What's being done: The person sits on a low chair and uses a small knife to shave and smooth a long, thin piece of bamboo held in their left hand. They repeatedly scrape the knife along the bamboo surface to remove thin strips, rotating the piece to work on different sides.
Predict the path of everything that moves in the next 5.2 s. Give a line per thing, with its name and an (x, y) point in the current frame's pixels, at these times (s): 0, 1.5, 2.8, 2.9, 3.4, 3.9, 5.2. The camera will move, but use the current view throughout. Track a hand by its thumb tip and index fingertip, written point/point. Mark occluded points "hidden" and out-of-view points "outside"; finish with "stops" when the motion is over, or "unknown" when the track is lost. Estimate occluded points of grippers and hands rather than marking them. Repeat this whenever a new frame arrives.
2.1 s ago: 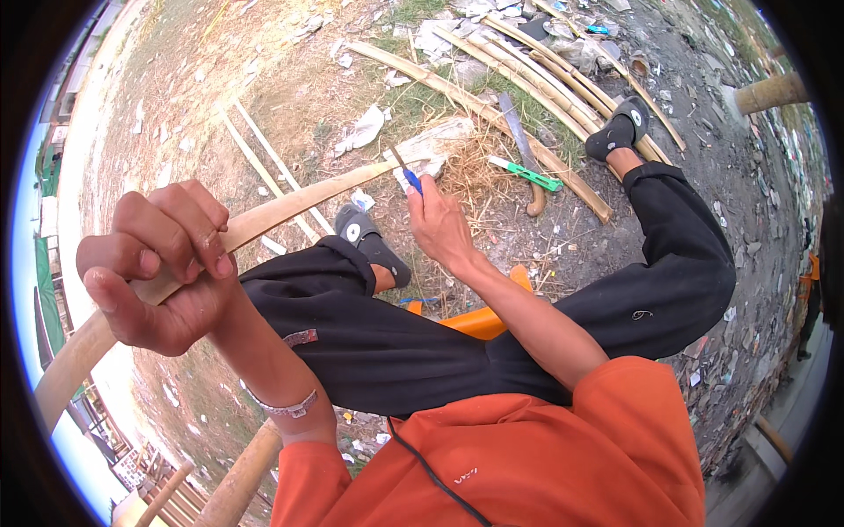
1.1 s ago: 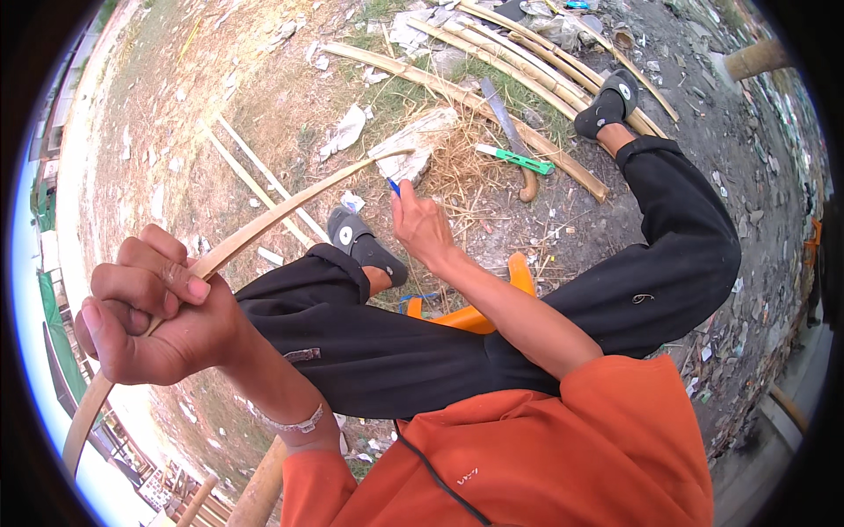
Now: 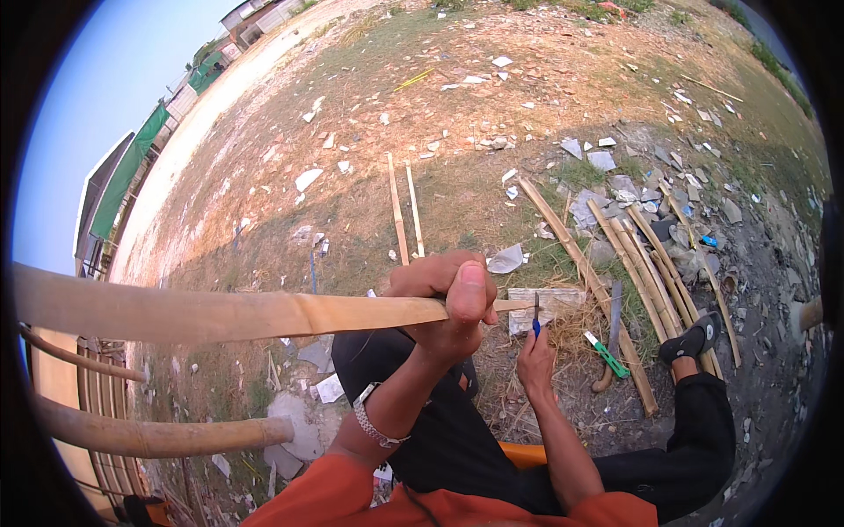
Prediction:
long thin bamboo strip: (336, 314) (471, 291) (509, 303) (510, 309) (499, 305) (502, 306) (492, 314)
left hand: (469, 268)/(467, 284) (412, 223)/(409, 268) (465, 242)/(447, 296) (462, 248)/(444, 300) (442, 242)/(429, 297) (452, 251)/(433, 304) (438, 270)/(427, 295)
right hand: (532, 334)/(535, 338) (522, 333)/(528, 336) (540, 314)/(532, 334) (541, 318)/(532, 340) (539, 321)/(528, 340) (543, 324)/(533, 342) (531, 323)/(517, 339)

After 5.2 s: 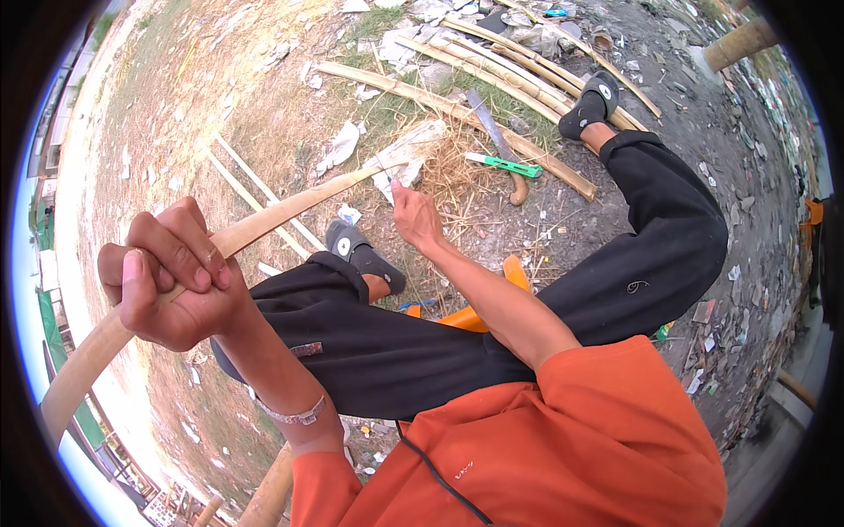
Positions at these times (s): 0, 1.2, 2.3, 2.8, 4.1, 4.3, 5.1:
long thin bamboo strip: (237, 236) (246, 228) (244, 218) (252, 225) (248, 224) (245, 223) (236, 220)
small blue-handled knife: (392, 179) (389, 177) (398, 172) (409, 174) (410, 171) (405, 169) (390, 176)
left hand: (126, 257)/(152, 284) (127, 252)/(158, 288) (121, 233)/(150, 274) (138, 238)/(164, 279) (126, 247)/(157, 287) (128, 242)/(155, 283) (118, 227)/(152, 273)
right hand: (396, 184)/(399, 206) (396, 179)/(397, 208) (403, 174)/(406, 200) (411, 179)/(415, 201) (412, 173)/(416, 195) (410, 172)/(412, 193) (397, 174)/(398, 205)

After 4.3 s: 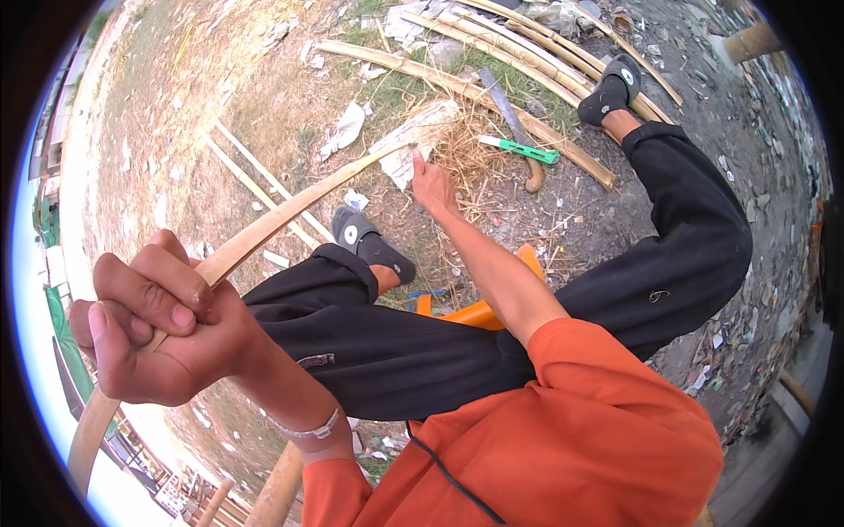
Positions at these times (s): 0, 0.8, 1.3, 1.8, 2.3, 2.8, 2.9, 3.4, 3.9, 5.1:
small blue-handled knife: (414, 152) (398, 161) (399, 158) (412, 167) (411, 153) (417, 154) (416, 157) (425, 155) (417, 151) (388, 163)
left hand: (101, 304)/(139, 336) (90, 285)/(134, 326) (97, 276)/(142, 317) (100, 287)/(146, 326) (110, 300)/(146, 333) (101, 302)/(143, 339) (103, 297)/(146, 338) (102, 303)/(147, 340) (102, 291)/(143, 325) (106, 285)/(140, 324)
right hand: (419, 154)/(422, 176) (405, 160)/(407, 190) (405, 155)/(412, 185) (416, 169)/(419, 193) (413, 156)/(415, 184) (422, 155)/(427, 182) (421, 159)/(424, 186) (428, 157)/(433, 181) (422, 155)/(427, 176) (396, 164)/(403, 199)

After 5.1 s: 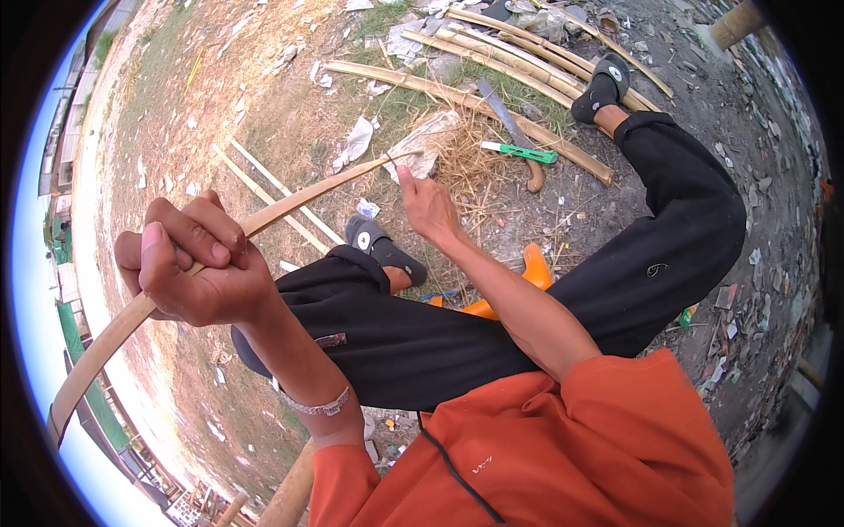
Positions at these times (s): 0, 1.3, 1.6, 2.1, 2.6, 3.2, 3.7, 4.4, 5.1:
small blue-handled knife: (397, 166) (421, 173) (412, 165) (419, 163) (427, 165) (417, 170) (393, 165) (397, 166) (411, 167)
left hand: (150, 222)/(173, 265) (148, 229)/(173, 263) (144, 230)/(166, 260) (147, 236)/(171, 279) (148, 232)/(173, 273) (145, 229)/(170, 270) (138, 195)/(180, 247) (137, 201)/(182, 260) (143, 197)/(174, 246)
right hand: (404, 165)/(411, 200) (423, 171)/(428, 199) (415, 168)/(420, 195) (424, 166)/(428, 191) (430, 165)/(434, 189) (419, 172)/(426, 199) (396, 167)/(402, 194) (402, 169)/(410, 195) (412, 166)/(418, 191)

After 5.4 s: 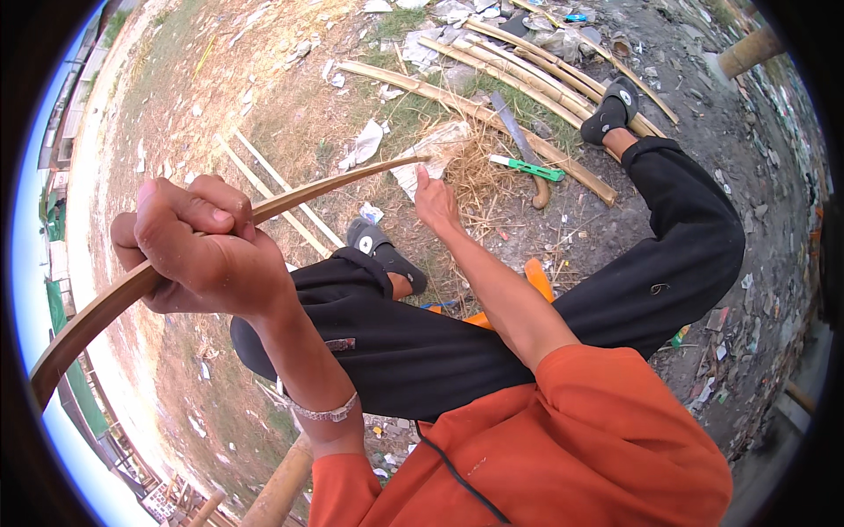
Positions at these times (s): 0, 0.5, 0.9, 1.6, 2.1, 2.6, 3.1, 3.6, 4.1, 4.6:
small blue-handled knife: (419, 166) (431, 167) (431, 180) (433, 172) (441, 167) (398, 171) (412, 169) (419, 170) (432, 173) (434, 171)
left hand: (159, 180)/(190, 225) (161, 190)/(197, 228) (157, 194)/(187, 245) (163, 187)/(191, 236) (163, 178)/(191, 231) (166, 184)/(192, 241) (163, 184)/(184, 236) (161, 178)/(181, 229) (163, 187)/(187, 235) (161, 192)/(190, 241)
right hand: (420, 168)/(424, 194) (432, 168)/(437, 194) (435, 180)/(441, 202) (437, 173)/(443, 192) (442, 166)/(450, 188) (408, 175)/(414, 208) (418, 175)/(426, 208) (422, 176)/(428, 207) (432, 175)/(437, 201) (436, 171)/(442, 195)

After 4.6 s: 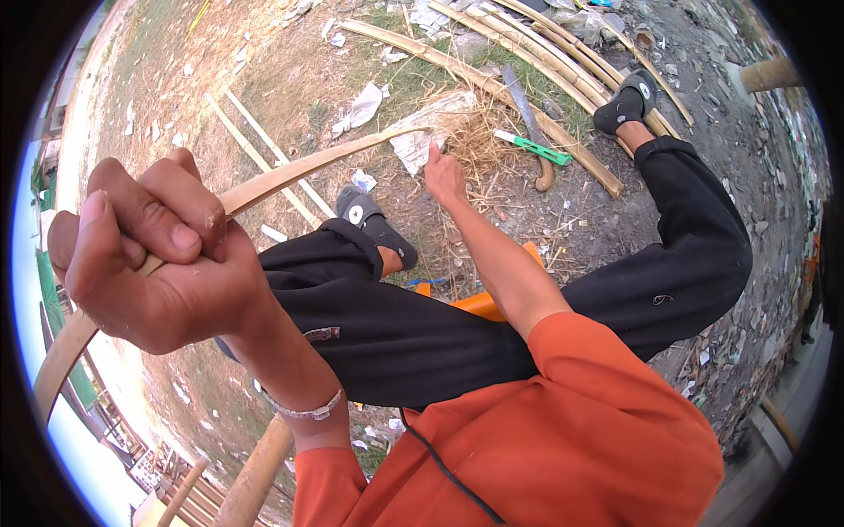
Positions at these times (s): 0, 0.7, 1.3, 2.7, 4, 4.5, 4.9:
long thin bamboo strip: (244, 195) (217, 197) (199, 211) (206, 198) (211, 191) (213, 203) (197, 200)
small blue-handled knife: (433, 142) (415, 140) (397, 141) (402, 138) (409, 137) (414, 125) (432, 132)
left hand: (97, 203)/(139, 257) (76, 173)/(120, 236) (45, 198)/(135, 242) (54, 172)/(125, 243) (60, 159)/(122, 233) (64, 160)/(129, 230) (60, 162)/(124, 242)
right hand: (435, 143)/(438, 168) (422, 143)/(423, 176) (401, 143)/(409, 173) (407, 134)/(413, 162) (415, 136)/(422, 160) (420, 126)/(428, 147) (435, 133)/(448, 151)

